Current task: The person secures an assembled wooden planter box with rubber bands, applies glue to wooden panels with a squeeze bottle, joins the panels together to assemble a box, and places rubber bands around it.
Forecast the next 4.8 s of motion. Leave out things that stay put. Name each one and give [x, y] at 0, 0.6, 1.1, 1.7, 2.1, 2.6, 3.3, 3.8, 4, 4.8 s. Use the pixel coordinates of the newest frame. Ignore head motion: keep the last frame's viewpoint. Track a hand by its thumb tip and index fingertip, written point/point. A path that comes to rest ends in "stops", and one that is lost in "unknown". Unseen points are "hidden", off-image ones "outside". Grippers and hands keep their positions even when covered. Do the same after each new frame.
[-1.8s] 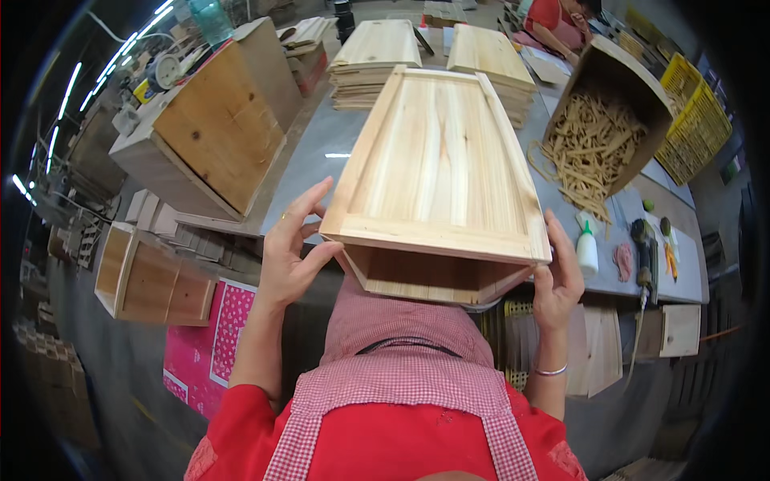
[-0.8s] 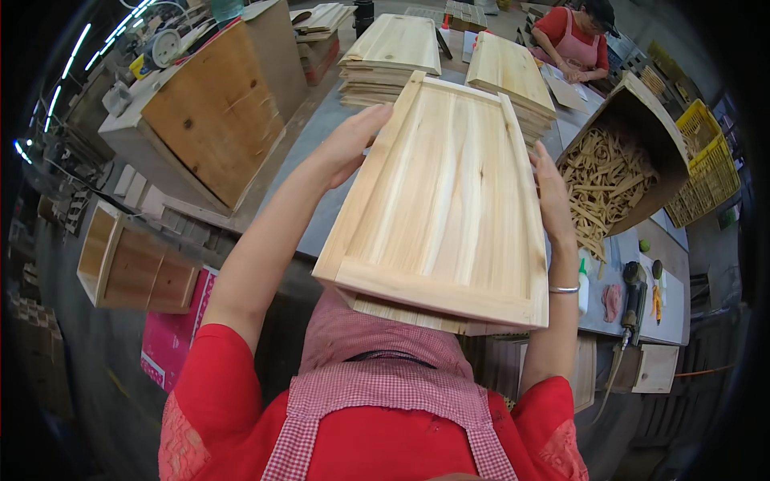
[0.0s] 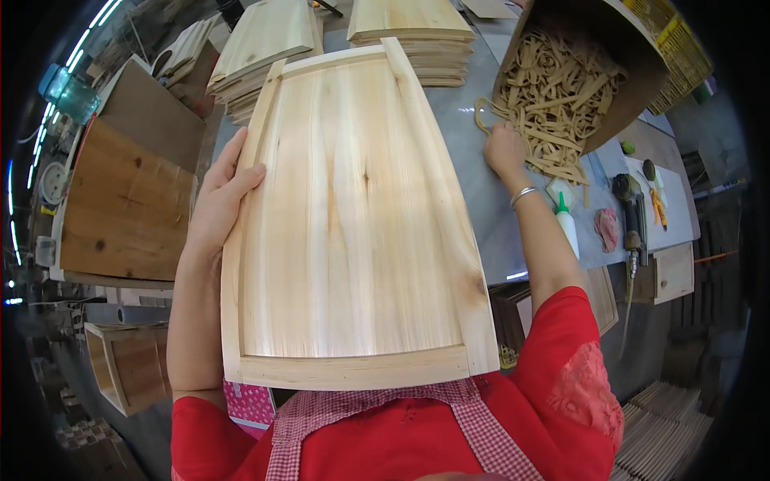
wooden planter box: [349, 228] [356, 200] [374, 188] [346, 258] stops
tan rubber band: [484, 114] [443, 37] [538, 98] [271, 434] [302, 435] [484, 146] [325, 305] outside outside [334, 472]
left hand: [261, 167]/[253, 134] [273, 173]/[258, 134] [283, 149]/[288, 115] [271, 325]/[267, 277] [236, 297]/[254, 271] [242, 75]/[274, 79] [343, 179]/[348, 132] [346, 479]/[355, 455] [312, 468]/[318, 468] [279, 461]/[275, 453]
right hand: [491, 133]/[495, 131] [455, 18]/[462, 18] [539, 38]/[543, 35] [268, 332]/[276, 316] [357, 346]/[315, 349] [496, 124]/[484, 126] [421, 245]/[370, 227] [381, 456]/outside [389, 439]/[368, 457] outside

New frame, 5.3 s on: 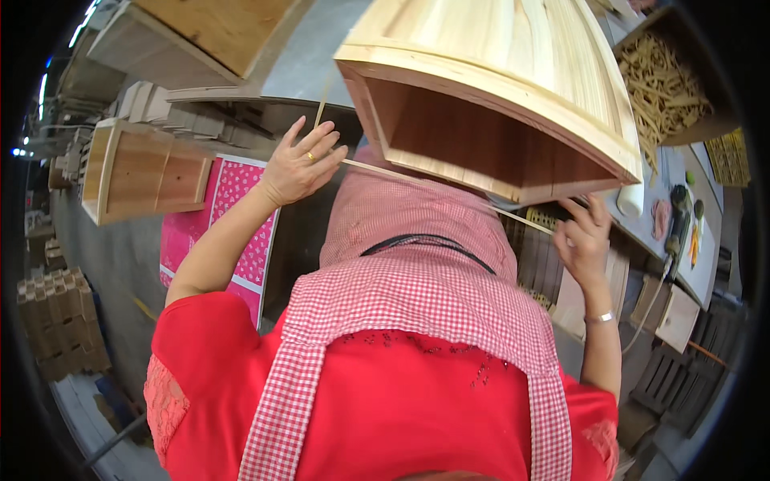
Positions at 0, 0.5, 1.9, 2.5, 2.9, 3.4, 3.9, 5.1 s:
wooden planter box: [493, 78] [493, 78] [493, 78] [480, 86] [484, 69] [495, 57] stops
tan rubber band: [421, 184] hidden [503, 16] outside outside stops
tan rubber band: hidden hidden hidden hidden [602, 61] [608, 94] [630, 176] [447, 152]
left hand: [333, 167]/[342, 152] [359, 154]/[373, 136] [523, 154]/[550, 68] [346, 102]/[350, 50] [333, 108]/[333, 56] [290, 89]/[318, 28] [588, 267]/[640, 236] [335, 160]/[292, 132]
right hand: [562, 227]/[567, 231] [560, 162]/[565, 142] [619, 52]/[618, 46] outside [577, 62]/[583, 73] [613, 119]/[615, 121] [618, 238]/[643, 241] [663, 226]/[657, 226]

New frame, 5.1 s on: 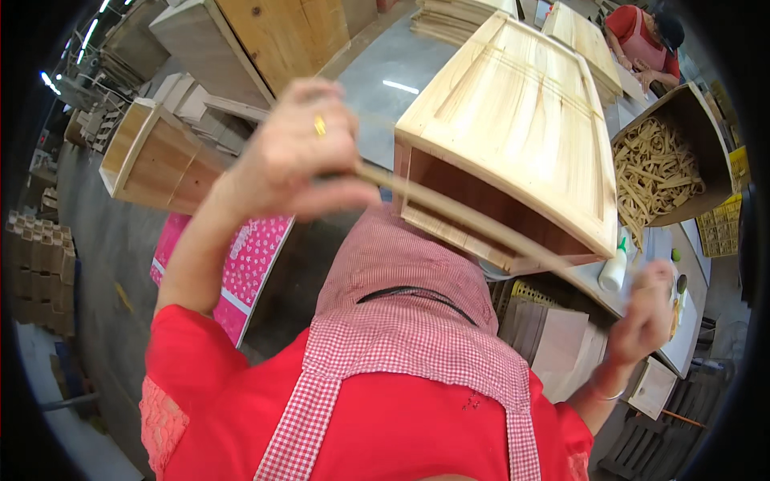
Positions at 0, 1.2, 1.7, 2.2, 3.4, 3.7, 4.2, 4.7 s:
wooden planter box: [511, 144] [508, 141] [507, 139] [545, 34] [545, 52] [532, 61] [533, 46] [533, 46]
tan rubber band: [463, 214] [544, 77] [504, 109] stops
pink rag: [642, 294] [642, 294] [642, 294] [642, 294] [642, 294] [642, 294] [620, 272] [592, 245]
left hand: [369, 202]/[339, 170] [484, 28]/[477, 51] [506, 44]/[476, 51] outside outside outside [447, 191]/[459, 168] [604, 264]/[603, 268]
right hand: [637, 290]/[631, 292] [596, 92]/[588, 93] [577, 81]/[572, 97] unknown

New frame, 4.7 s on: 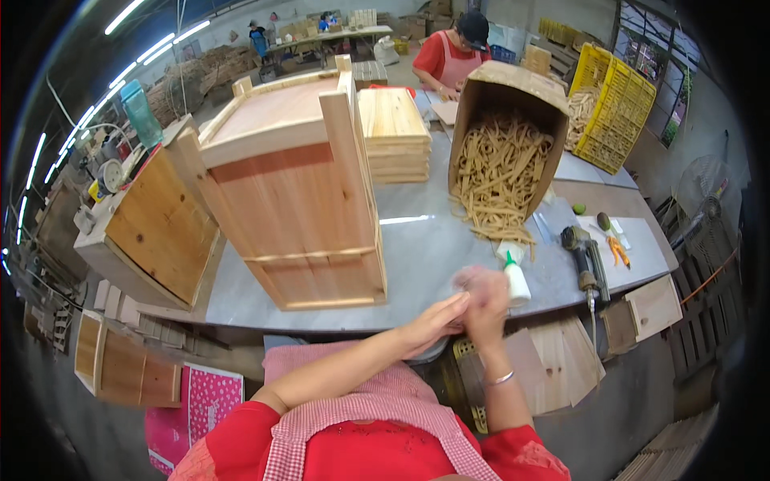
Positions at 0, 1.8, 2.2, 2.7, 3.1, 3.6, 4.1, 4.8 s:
wooden planter box: [301, 192] [314, 196] [314, 200] [311, 230] [314, 215] [314, 194] [292, 176] [320, 160]
tan rubber band: [313, 251] [326, 213] [312, 205] [303, 239] [316, 257] [368, 217] [272, 219] hidden
pink rag: [472, 284] [550, 274] stops
left hand: [464, 301]/[479, 299] [289, 202]/[286, 213] [272, 158]/[270, 166] [237, 217]/[240, 232] [283, 142]/[284, 119] [322, 136]/[334, 88] [204, 151]/[194, 132] [198, 136]/[205, 131]
right hand: [475, 285]/[474, 278] [395, 51]/[407, 75] [392, 63]/[403, 80] [372, 63]/[375, 76] [395, 178]/[393, 195] [387, 190]/[389, 204] [362, 103]/[365, 93] [378, 110]/[385, 119]

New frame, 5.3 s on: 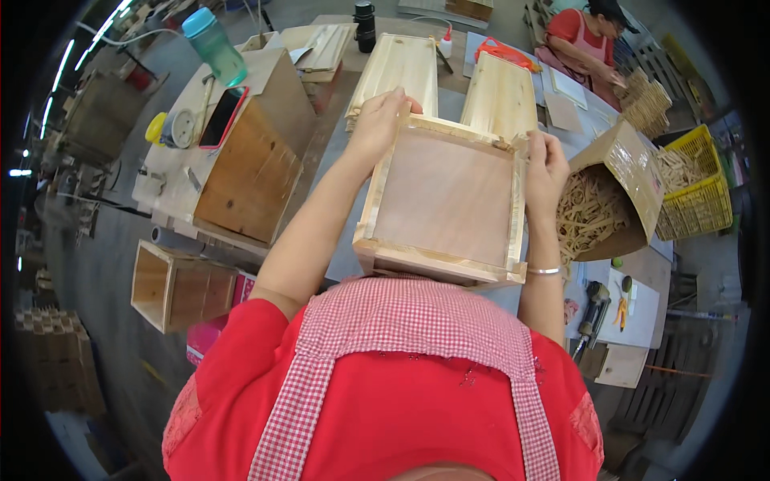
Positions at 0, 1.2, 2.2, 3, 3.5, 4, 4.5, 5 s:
wooden planter box: [445, 198] [398, 198] [403, 201] [447, 196] [447, 196] [447, 196] [445, 198] [432, 191]
tan rubber band: hidden hidden [570, 211] [455, 130] [448, 219] [373, 151] [372, 165] hidden
left hand: [401, 89]/[418, 110] [376, 100]/[390, 109] [387, 85]/[396, 101] [376, 130]/[353, 132] [347, 267]/[347, 221] [358, 246]/[346, 240] [349, 241]/[359, 205] [385, 164]/[382, 138]
right hand: [535, 136]/[528, 143] [514, 131]/[507, 140] [558, 207]/[559, 212] [535, 180]/[563, 190] [522, 290]/[541, 255] [511, 283]/[527, 286] [503, 281]/[516, 257] [513, 197]/[519, 170]

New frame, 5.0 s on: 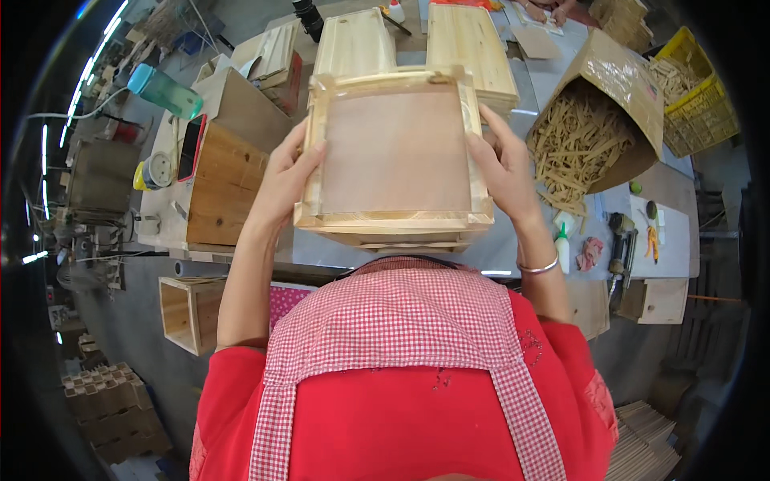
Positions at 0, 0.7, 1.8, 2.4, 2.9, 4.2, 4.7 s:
wooden planter box: [395, 156] [368, 160] [415, 166] [421, 159] [391, 158] [400, 123] [416, 127]
left hand: [321, 145]/[320, 121] [283, 162]/[297, 153] [314, 58]/[358, 92] [314, 121]/[330, 95] [305, 125]/[309, 103] [257, 105]/[313, 98] [287, 154]/[321, 139]
right hand: [469, 137]/[473, 107] [498, 158]/[486, 152] [463, 211]/[454, 188] [490, 135]/[492, 106] [461, 129]/[462, 106] [493, 176]/[471, 140] [502, 188]/[495, 164]

